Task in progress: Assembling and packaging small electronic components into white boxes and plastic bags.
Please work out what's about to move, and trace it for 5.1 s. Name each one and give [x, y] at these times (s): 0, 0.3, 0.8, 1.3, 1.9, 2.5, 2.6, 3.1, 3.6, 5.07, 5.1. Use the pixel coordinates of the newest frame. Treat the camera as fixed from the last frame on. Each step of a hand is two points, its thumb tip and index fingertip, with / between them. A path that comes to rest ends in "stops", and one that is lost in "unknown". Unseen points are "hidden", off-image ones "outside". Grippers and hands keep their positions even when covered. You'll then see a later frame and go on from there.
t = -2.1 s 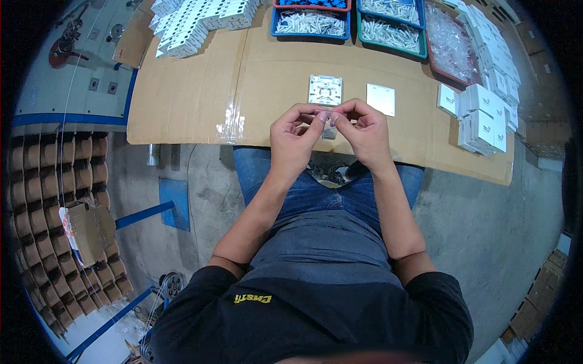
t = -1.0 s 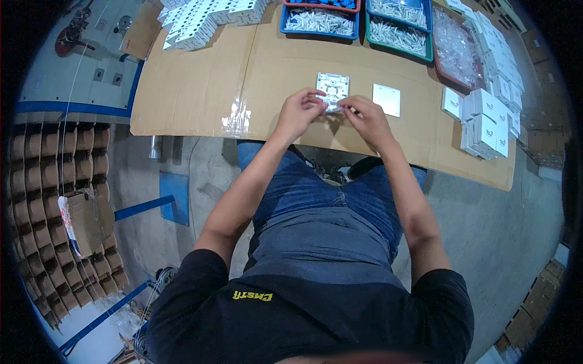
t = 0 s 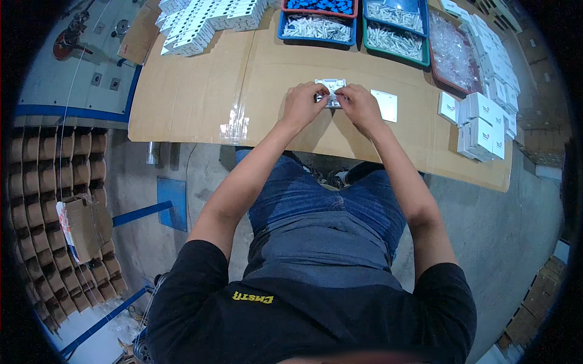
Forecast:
left hand: [328, 98]/[326, 92] [331, 98]/[328, 93] [331, 100]/[328, 93] [330, 100]/[328, 95] [335, 111]/[327, 86] [329, 115]/[318, 83] stops
right hand: [340, 98]/[340, 93] [341, 94]/[340, 91] [343, 94]/[341, 94] [346, 98]/[345, 97] [350, 98]/[349, 96] outside outside outside outside [332, 90]/[331, 78] [331, 91]/[330, 78]

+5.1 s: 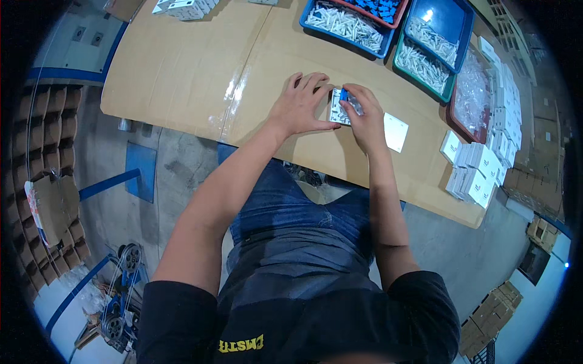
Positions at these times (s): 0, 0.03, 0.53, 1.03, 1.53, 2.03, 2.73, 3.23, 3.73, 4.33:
small clear plastic bag of parts: [352, 107] [352, 107] [352, 107] [352, 107] [352, 107] [352, 107] [328, 132] [334, 144] hidden hidden
white square plastic box base: [344, 107] [343, 107] [341, 108] [339, 107] [337, 104] [345, 105] [330, 132] [335, 144] [338, 146] [340, 154]
white square box lid: [394, 132] [394, 132] [394, 132] [394, 132] [394, 132] [387, 128] [395, 144] [381, 153] [355, 158] [353, 158]
small blue connector: [343, 95] [342, 95] [337, 94] [336, 95] [336, 93] [333, 91] [346, 125] [349, 139] hidden hidden
left hand: [336, 125]/[331, 86] [336, 126]/[331, 86] [336, 126]/[330, 86] [335, 125]/[329, 86] [331, 123]/[327, 86] [333, 124]/[328, 85] [313, 111]/[344, 113] [319, 122]/[349, 127] [331, 127]/[354, 134] [334, 132]/[357, 136]
right hand: [344, 102]/[347, 88] [343, 102]/[346, 88] [339, 102]/[339, 88] [338, 104]/[338, 88] [329, 107]/[334, 91] [381, 136]/[405, 135] [407, 138]/[396, 120] [392, 140]/[380, 120] [327, 172]/[350, 130] [327, 175]/[345, 135]

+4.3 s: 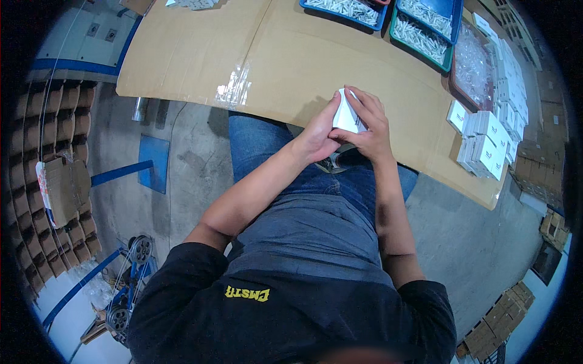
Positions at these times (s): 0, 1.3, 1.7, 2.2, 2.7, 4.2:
white square plastic box base: [343, 113] [359, 117] [360, 111] [381, 108] [368, 92] outside
white square box lid: [356, 114] [361, 124] [360, 124] [378, 108] hidden hidden
left hand: [336, 92]/[360, 98] [348, 125]/[351, 104] [351, 112]/[352, 95] [361, 121]/[366, 110] [236, 46]/[230, 38] [238, 47]/[226, 40]
right hand: [332, 134]/[346, 92] [357, 132]/[362, 111] [364, 124]/[366, 110] [361, 115]/[375, 98] [369, 90]/[372, 82] outside

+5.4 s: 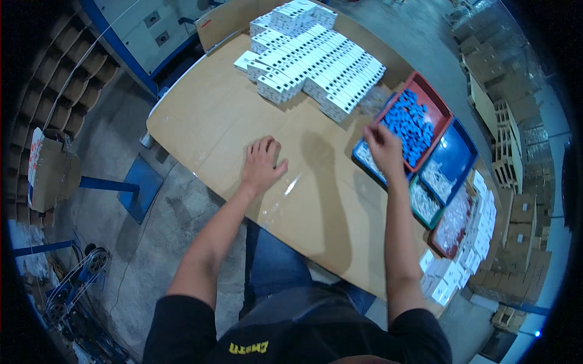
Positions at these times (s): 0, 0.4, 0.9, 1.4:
left hand: [285, 162]/[277, 146] [282, 149]/[276, 136] [307, 255]/[308, 242] [305, 242]/[311, 247]
right hand: [366, 132]/[368, 132] [376, 259]/[374, 257] [357, 275]/[361, 270] [348, 281]/[352, 275]

